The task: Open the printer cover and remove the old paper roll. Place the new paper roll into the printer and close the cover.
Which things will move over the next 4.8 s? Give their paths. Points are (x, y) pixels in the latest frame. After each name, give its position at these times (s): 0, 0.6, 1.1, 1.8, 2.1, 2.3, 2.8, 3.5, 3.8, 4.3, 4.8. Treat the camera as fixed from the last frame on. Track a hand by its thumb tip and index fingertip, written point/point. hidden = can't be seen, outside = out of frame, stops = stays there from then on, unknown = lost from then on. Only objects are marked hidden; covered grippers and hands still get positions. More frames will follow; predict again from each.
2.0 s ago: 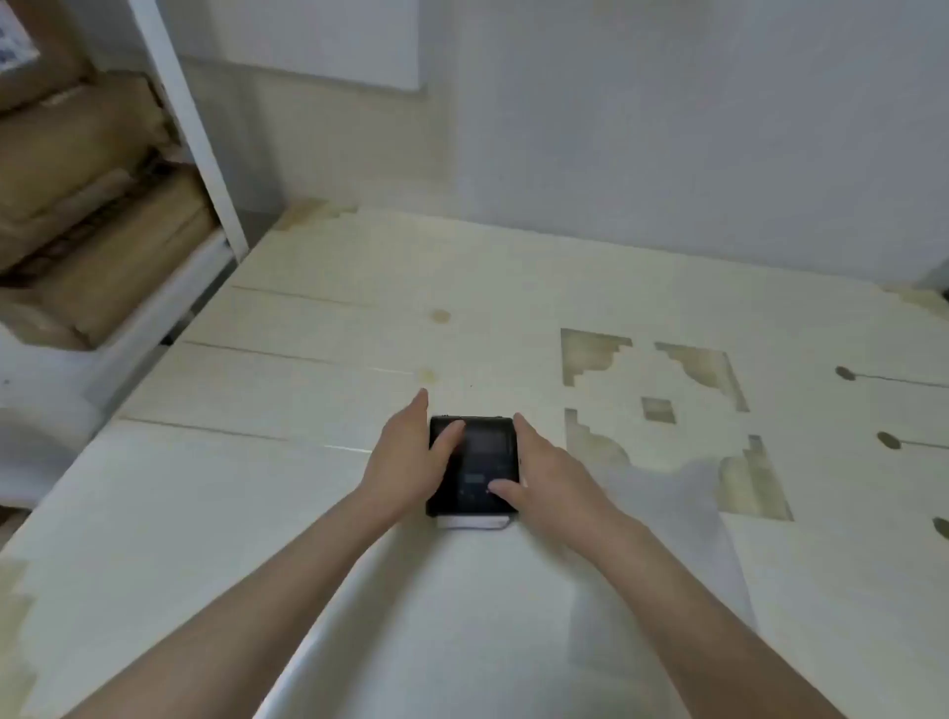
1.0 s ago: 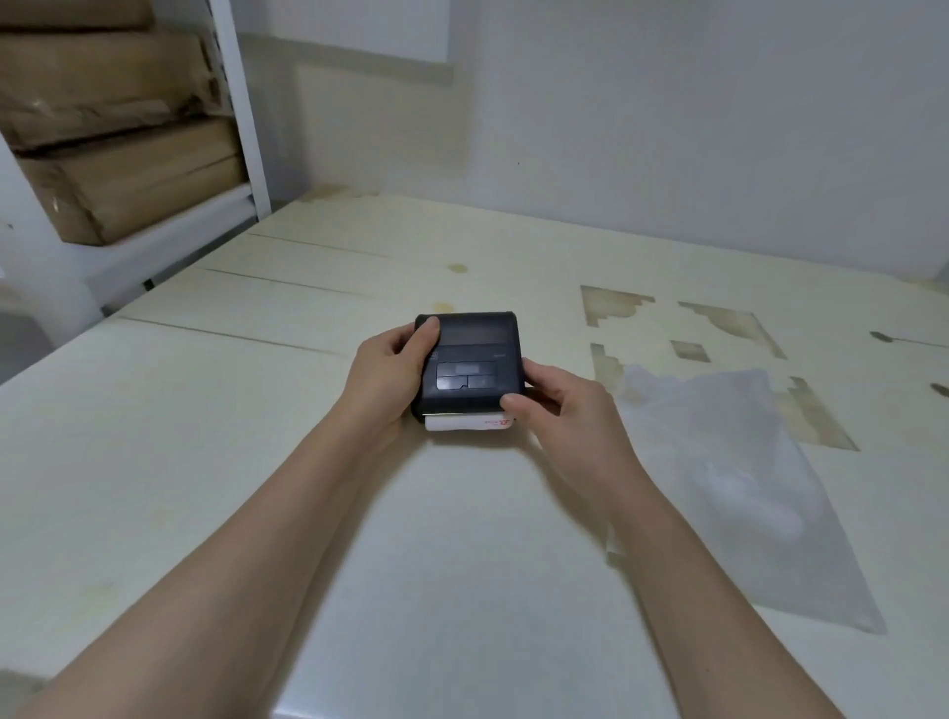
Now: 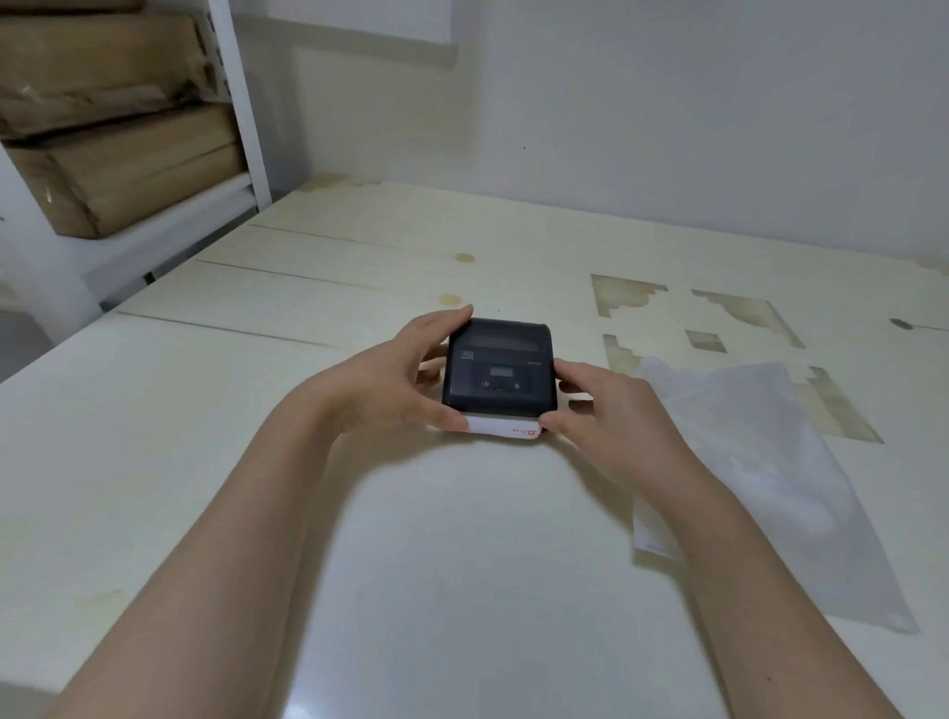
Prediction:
black portable printer: (500, 369) (503, 356) (503, 338) (509, 343) (499, 346) stops
old white paper strip: (503, 427) (503, 386) (503, 386) (551, 392) (841, 407) (898, 480) (894, 490) outside stops
translucent plastic bag: (764, 482) (764, 482) (764, 482) (764, 482) (764, 482) (751, 461) (709, 404) (735, 402) (781, 435) (774, 438) (804, 434)
left hand: (468, 430)/(476, 315) (476, 283)/(482, 290) (466, 219)/(476, 290) (499, 264)/(442, 252) (766, 401)/(721, 330) (802, 546)/(814, 464) (725, 461)/(750, 390) (772, 463)/(754, 470) (664, 433)/(645, 437) (717, 437)/(691, 437) (729, 424)/(742, 422)
right hand: (545, 411)/(533, 356) (559, 358)/(585, 297) (536, 383)/(555, 318) (597, 392)/(554, 374) (904, 450)/(860, 390) outside/(935, 474) (830, 527)/(832, 495) (879, 502)/(874, 504) (911, 501)/(907, 505) (791, 480)/(799, 461) (837, 458)/(843, 462)

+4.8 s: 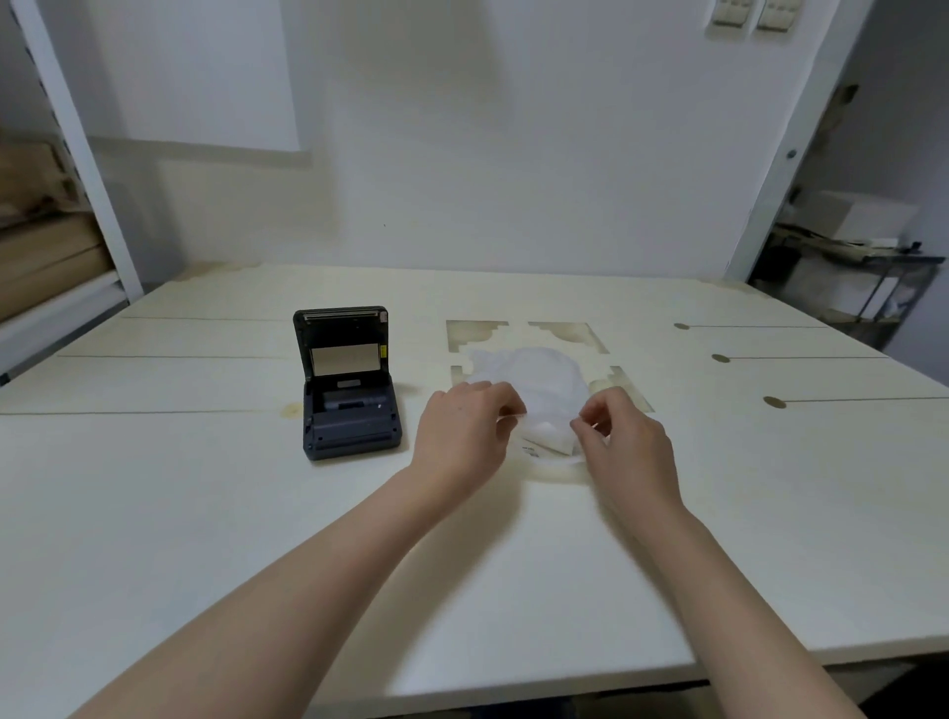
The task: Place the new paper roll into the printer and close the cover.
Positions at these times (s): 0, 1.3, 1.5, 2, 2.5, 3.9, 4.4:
new white paper roll: (546, 437) (544, 423) (547, 388) (526, 379) (480, 395) (429, 415) (350, 386)
translucent plastic bag: (534, 403) (536, 390) (537, 403) (555, 414) stops
small white sealing sticker: hidden hidden hidden (512, 365) (490, 385) hidden (557, 426)
left hand: (508, 410)/(518, 407) (498, 425)/(525, 374) (494, 426)/(524, 369) (512, 414)/(525, 382) (464, 377)/(472, 367) (413, 409)/(425, 369) (333, 403)/(328, 357)
right hand: (580, 420)/(582, 421) (545, 431)/(553, 420) (547, 403)/(556, 378) (528, 400)/(535, 359) (475, 414)/(483, 377) (465, 394)/(469, 376) (363, 398)/(355, 371)

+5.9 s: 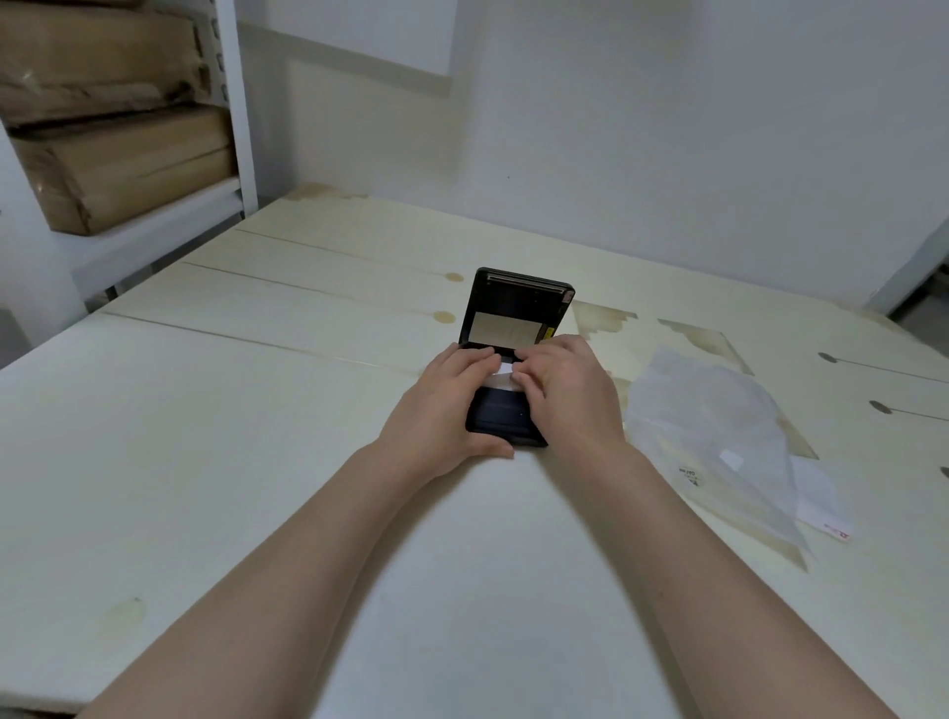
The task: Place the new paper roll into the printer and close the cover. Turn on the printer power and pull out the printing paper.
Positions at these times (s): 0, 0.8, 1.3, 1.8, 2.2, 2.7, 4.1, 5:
black portable printer: (510, 357) (510, 357) (510, 357) (510, 357) (512, 366) (510, 382) (536, 380) (506, 347)
new white paper roll: (503, 377) (515, 389) (520, 405) (517, 413) (512, 413) (515, 450) (505, 436) (474, 286)
left hand: (512, 447)/(496, 351) (521, 450)/(508, 380) (508, 418)/(509, 381) (505, 420)/(497, 365) (512, 426)/(454, 311) (512, 435)/(459, 309) (494, 373)/(448, 327) (460, 314)/(465, 298)
right hand: (522, 367)/(516, 375) (537, 427)/(531, 431) (533, 459)/(532, 462) (554, 389)/(558, 354) (571, 296)/(570, 272) (534, 394)/(529, 360) (573, 345)/(584, 347) (561, 357)/(539, 333)

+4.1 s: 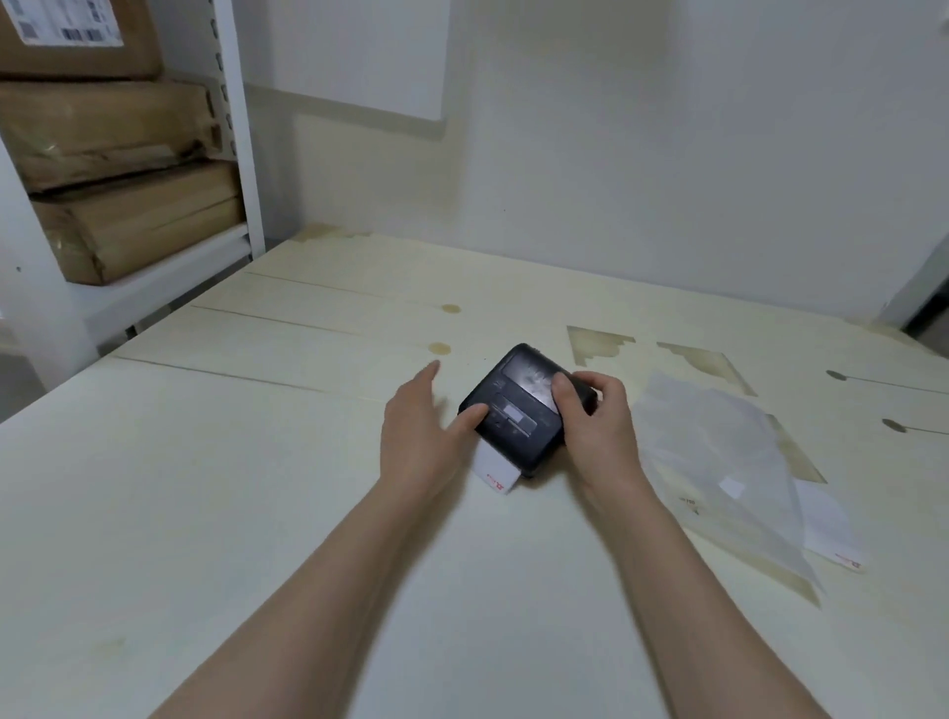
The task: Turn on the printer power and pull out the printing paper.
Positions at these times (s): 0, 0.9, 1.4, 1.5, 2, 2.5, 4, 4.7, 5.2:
black portable printer: (525, 409) (491, 378) (485, 370) (482, 373) (489, 356) (517, 390) (502, 380) stops
new white paper roll: (495, 467) (457, 319) (442, 305) (438, 313) (424, 358) (494, 450) (500, 446) stops
left hand: (481, 404)/(437, 359) (443, 347)/(449, 332) (429, 336)/(437, 327) (425, 335)/(433, 329) (456, 365)/(412, 342) (483, 389)/(454, 337) (481, 397)/(457, 328) stops
right hand: (558, 374)/(571, 375) (545, 387)/(524, 363) (540, 381)/(526, 355) (532, 380)/(520, 355) (538, 374)/(541, 353) (579, 352)/(554, 366) (529, 397)/(530, 356) stops

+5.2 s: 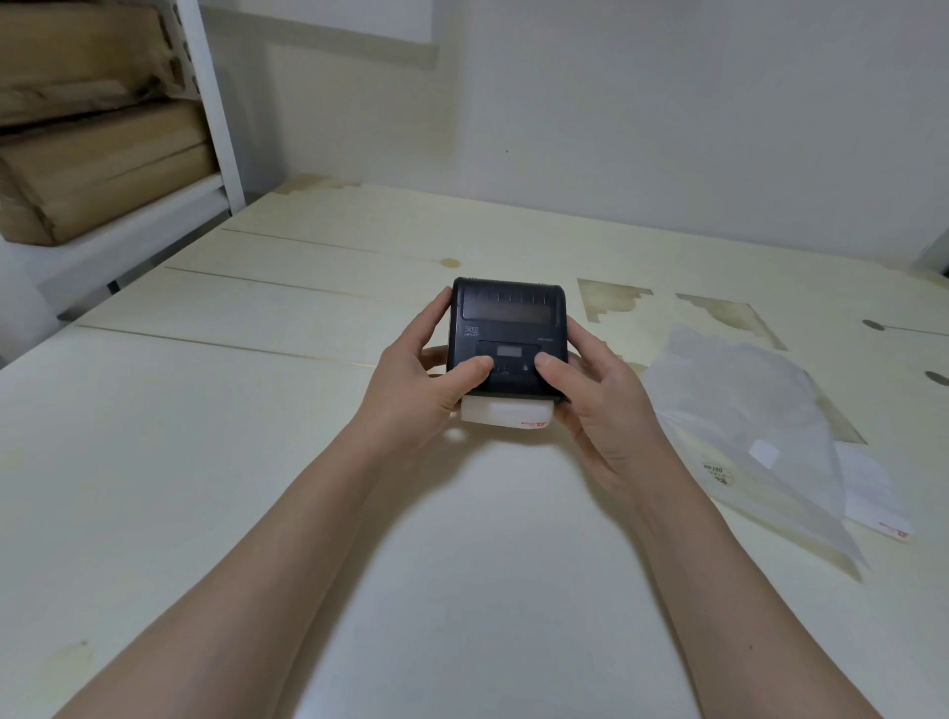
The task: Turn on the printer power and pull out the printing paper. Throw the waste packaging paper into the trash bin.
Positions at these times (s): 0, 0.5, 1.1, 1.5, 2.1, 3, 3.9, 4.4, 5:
black portable printer: (509, 340) (514, 335) (514, 333) (515, 333) (480, 310) (463, 338) stops
old white paper strip: (872, 491) (872, 491) (872, 491) (872, 491) (872, 491) (872, 491) (900, 488) outside (797, 457)
new white paper roll: (507, 412) (511, 409) (512, 409) (514, 408) (493, 384) (490, 431) (470, 433) stops
translucent plastic bag: (747, 437) (747, 437) (747, 437) (747, 437) (747, 437) (747, 437) (747, 437) (725, 417) (691, 424)
left hand: (485, 360)/(455, 281) (484, 349)/(460, 280) (474, 347)/(461, 283) (474, 346)/(460, 280) (444, 323)/(419, 274) (430, 337)/(412, 304) (731, 414)/(727, 364) (707, 469)/(717, 458) (717, 412)/(628, 349)
right hand: (537, 362)/(540, 315) (535, 370)/(549, 312) (536, 370)/(554, 309) (537, 373)/(551, 311) (571, 318)/(548, 319) (566, 337)/(570, 320) (855, 492)/(932, 493) (930, 476)/(935, 488) (778, 503)/(797, 498)

